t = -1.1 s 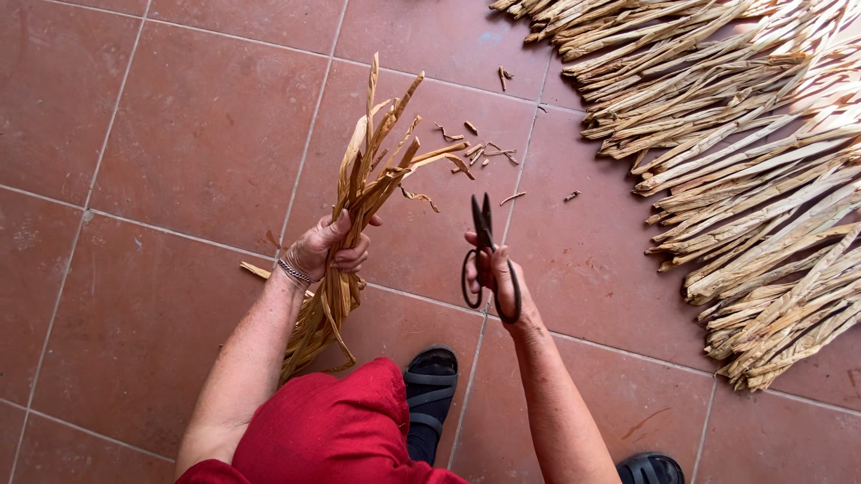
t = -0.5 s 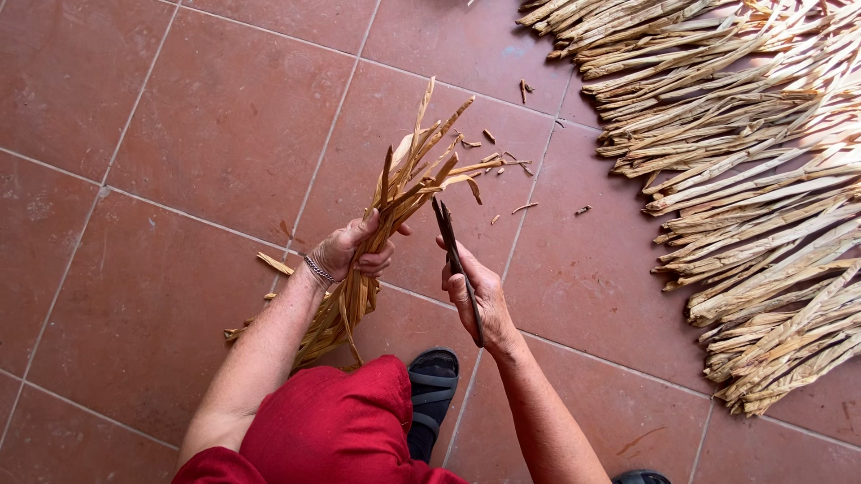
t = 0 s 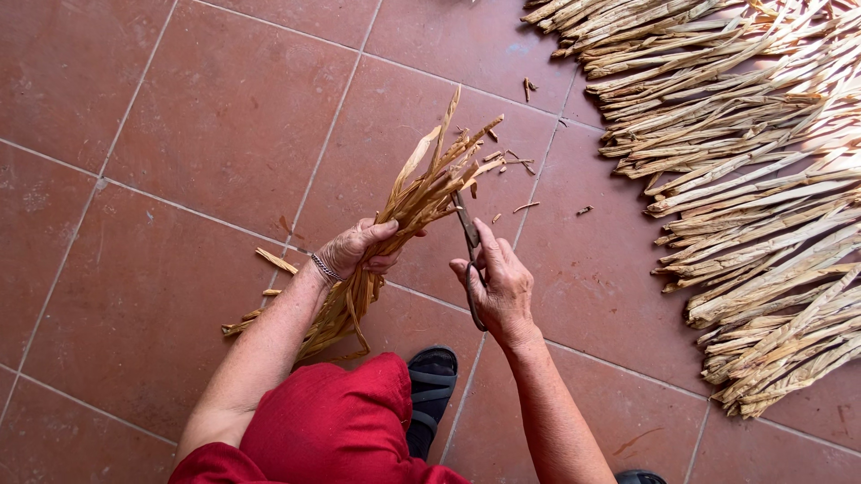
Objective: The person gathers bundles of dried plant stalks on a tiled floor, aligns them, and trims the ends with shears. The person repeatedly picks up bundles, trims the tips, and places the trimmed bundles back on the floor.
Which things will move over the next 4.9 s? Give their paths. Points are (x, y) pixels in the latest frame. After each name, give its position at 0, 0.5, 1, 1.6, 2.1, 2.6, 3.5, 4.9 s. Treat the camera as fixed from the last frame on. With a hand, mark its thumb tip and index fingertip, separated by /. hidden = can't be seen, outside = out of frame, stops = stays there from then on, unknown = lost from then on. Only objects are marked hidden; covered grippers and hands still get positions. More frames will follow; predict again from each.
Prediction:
bundle of dried golden stalks: (375, 246) (377, 246) (358, 241) (355, 246) (360, 241) (361, 244) (367, 249) (366, 250)
black metal shears: (472, 253) (520, 253) (455, 271) (448, 264) (445, 268) (437, 276) (447, 279) (474, 262)
left hand: (393, 222)/(416, 239) (403, 240)/(402, 236) (369, 220)/(384, 222) (362, 218)/(360, 242) (373, 214)/(367, 239) (375, 217)/(368, 242) (382, 224)/(374, 248) (387, 237)/(375, 249)
right hand: (451, 263)/(478, 219) (507, 254)/(513, 227) (476, 257)/(440, 254) (472, 252)/(426, 250) (465, 261)/(428, 248) (465, 267)/(418, 256) (462, 268)/(429, 267) (455, 267)/(469, 232)

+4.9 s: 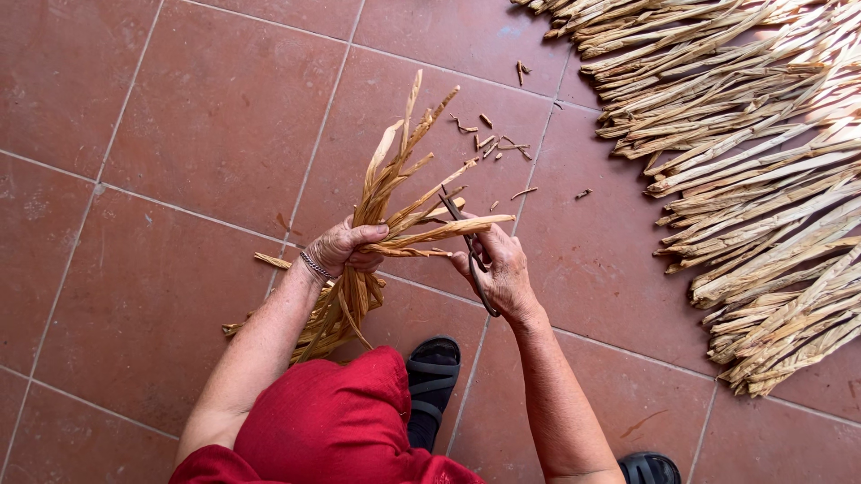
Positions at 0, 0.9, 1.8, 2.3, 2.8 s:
bundle of dried golden stalks: (363, 242) (344, 241) (400, 211) (410, 177) (499, 202)
black metal shears: (472, 249) (459, 275) (449, 281) stops
left hand: (384, 228)/(373, 240) (348, 213)/(348, 237) (411, 148)/(430, 153) (326, 46)/(352, 51) (424, 72)/(435, 75)
right hand: (454, 255)/(467, 219) (447, 271)/(460, 258) (389, 305)/(399, 223) (451, 286)/(437, 247) (599, 341)/(584, 299)

